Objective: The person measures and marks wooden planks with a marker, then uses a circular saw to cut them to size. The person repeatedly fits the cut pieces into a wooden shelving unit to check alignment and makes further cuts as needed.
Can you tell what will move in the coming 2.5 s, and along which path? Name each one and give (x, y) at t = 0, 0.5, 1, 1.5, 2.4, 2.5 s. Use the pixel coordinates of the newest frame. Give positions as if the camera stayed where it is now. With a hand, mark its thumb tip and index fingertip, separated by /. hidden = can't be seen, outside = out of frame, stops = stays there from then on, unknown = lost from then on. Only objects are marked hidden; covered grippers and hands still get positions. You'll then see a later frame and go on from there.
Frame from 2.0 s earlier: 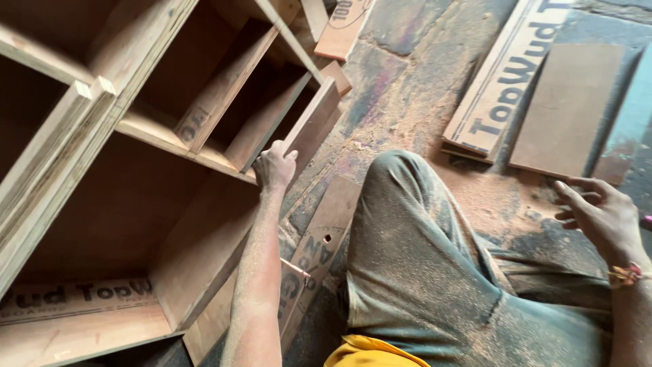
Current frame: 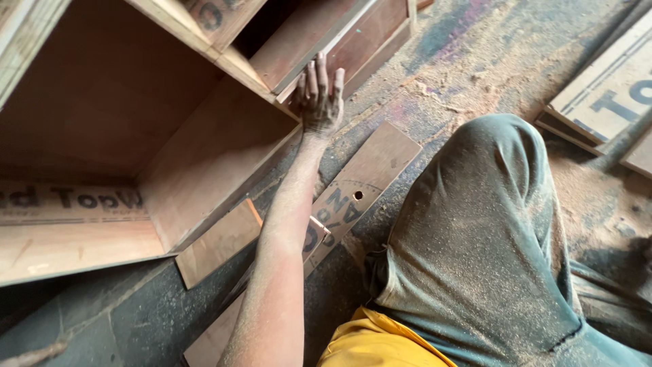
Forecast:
reddish-brown plank with teal back: (351, 49) (355, 46) (344, 52) (340, 57) (348, 44) (349, 47)
left hand: (331, 79)/(338, 59) (332, 82)/(339, 64) (335, 76)/(336, 57) (339, 59)/(341, 31) (348, 55)/(350, 28) (343, 55)/(350, 27)

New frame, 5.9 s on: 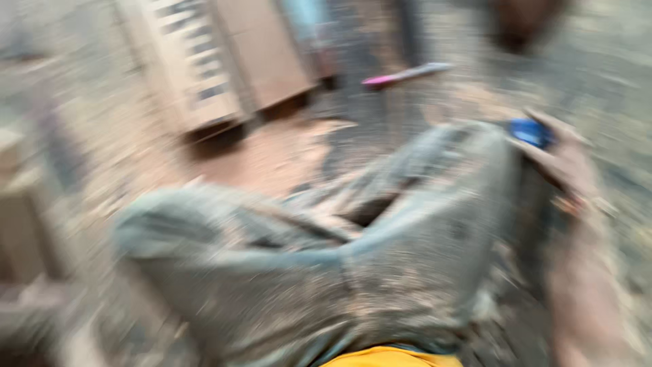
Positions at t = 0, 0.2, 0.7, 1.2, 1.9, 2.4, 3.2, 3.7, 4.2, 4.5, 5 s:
reddish-brown plank with teal back: hidden outside outside outside outside outside outside outside outside (31, 272) (87, 194)
blue tape measure: (528, 131) hidden hidden hidden (499, 149) (546, 191) hidden hidden hidden hidden hidden
left hand: (41, 247)/outside (6, 280)/outside (20, 288)/outside (20, 274)/outside (85, 160)/(38, 151) (73, 191)/(28, 173) (28, 302)/outside (37, 310)/outside (53, 292)/(10, 291) (98, 301)/(65, 301) (43, 319)/(27, 321)

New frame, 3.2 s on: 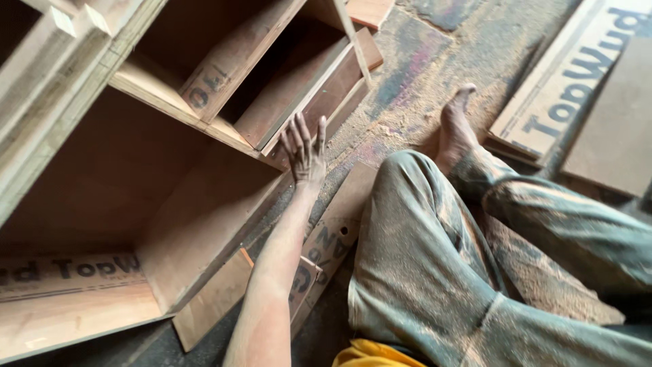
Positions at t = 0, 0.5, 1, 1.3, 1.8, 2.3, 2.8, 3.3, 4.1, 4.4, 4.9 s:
reddish-brown plank with teal back: (318, 107) (319, 107) (321, 102) (341, 127) (436, 121) (392, 97) (325, 107) (318, 109) (314, 114) (314, 114) (311, 126)
left hand: (314, 138)/(319, 113) (300, 144)/(306, 123) (314, 145)/(312, 125) (334, 171)/(334, 155) (308, 151)/(300, 145) (311, 178)/(298, 171) (277, 166)/(271, 165) (273, 163)/(270, 162) (272, 161)/(269, 162) (274, 162)/(269, 163) (289, 170)/(270, 177)

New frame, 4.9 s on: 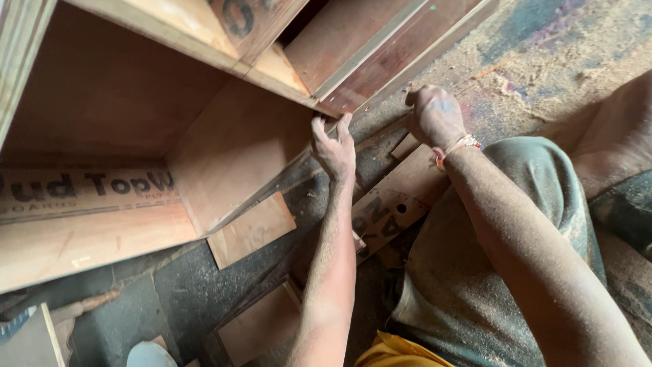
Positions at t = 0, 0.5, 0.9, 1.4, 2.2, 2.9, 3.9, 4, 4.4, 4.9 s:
reddish-brown plank with teal back: (392, 53) (391, 57) (405, 43) (393, 39) (403, 40) (393, 48) (408, 50) (409, 50) (411, 42) (409, 42)
small wooden spacer block: (404, 147) (399, 151) (433, 98) outside outside (434, 7) (330, 101) (332, 101) (359, 74) (353, 101)
right hand: (423, 105)/(410, 101) (406, 137)/(410, 129) (405, 124)/(408, 127) outside outside (454, 2)/outside (335, 102)/(339, 96) (337, 102)/(340, 97) (372, 78)/(370, 69) outside

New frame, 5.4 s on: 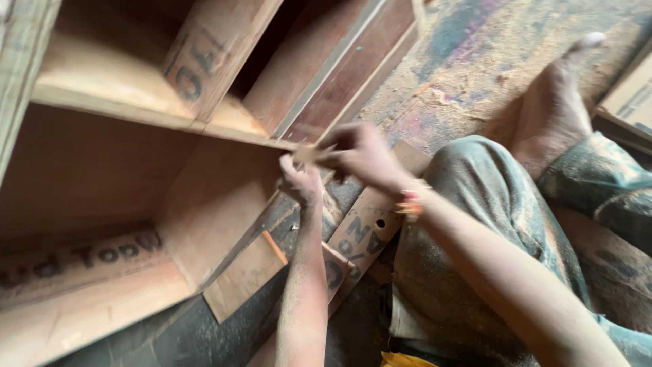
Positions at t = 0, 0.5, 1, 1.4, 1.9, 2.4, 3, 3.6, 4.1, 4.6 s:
reddish-brown plank with teal back: (348, 73) (350, 84) (340, 88) (354, 73) (341, 77) (340, 81) (348, 74) (354, 68) stops
small wooden spacer block: (309, 155) (468, 82) (466, 88) stops
left hand: (303, 149)/(296, 154) (314, 138)/(303, 147) (313, 137)/(296, 144) (317, 138)/(302, 149) (298, 159)/(287, 165) (299, 160)/(284, 165) (305, 157)/(290, 165) (339, 129)/(336, 124) outside/(298, 6) outside
right hand: (323, 154)/(319, 152) (487, 82)/(480, 76) (565, 87)/(570, 71) (568, 78)/(560, 74) (519, 70)/(527, 60) (517, 66)/(525, 56) (521, 68)/(525, 65) (408, 28)/(405, 58) (403, 61)/(380, 76) (387, 73)/(386, 72)

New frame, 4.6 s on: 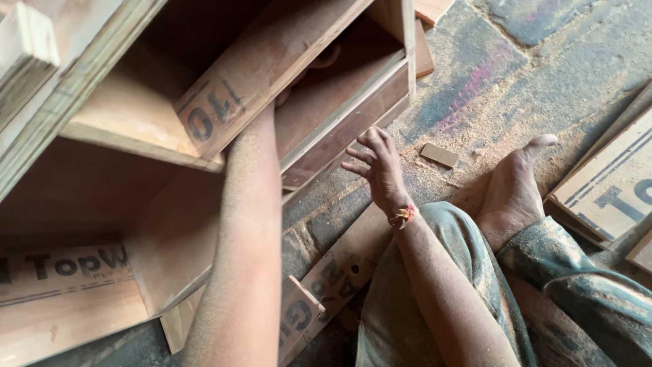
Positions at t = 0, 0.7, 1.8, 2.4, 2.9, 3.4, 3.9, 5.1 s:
reddish-brown plank with teal back: (346, 127) (352, 122) (511, 280) outside outside outside outside outside
long TopWud plywood strip: (611, 178) (611, 178) (611, 178) (611, 178) (611, 178) outside (598, 69) (629, 82)
left hand: (281, 47)/(247, 43) (304, 61)/(283, 59) (463, 298)/(461, 178) (572, 310)/outside outside (630, 160)/(608, 103) (585, 114)/(559, 67) outside
right hand: (374, 134)/(374, 129) (320, 132)/(379, 117) (461, 251)/(463, 232) outside outside outside outside outside

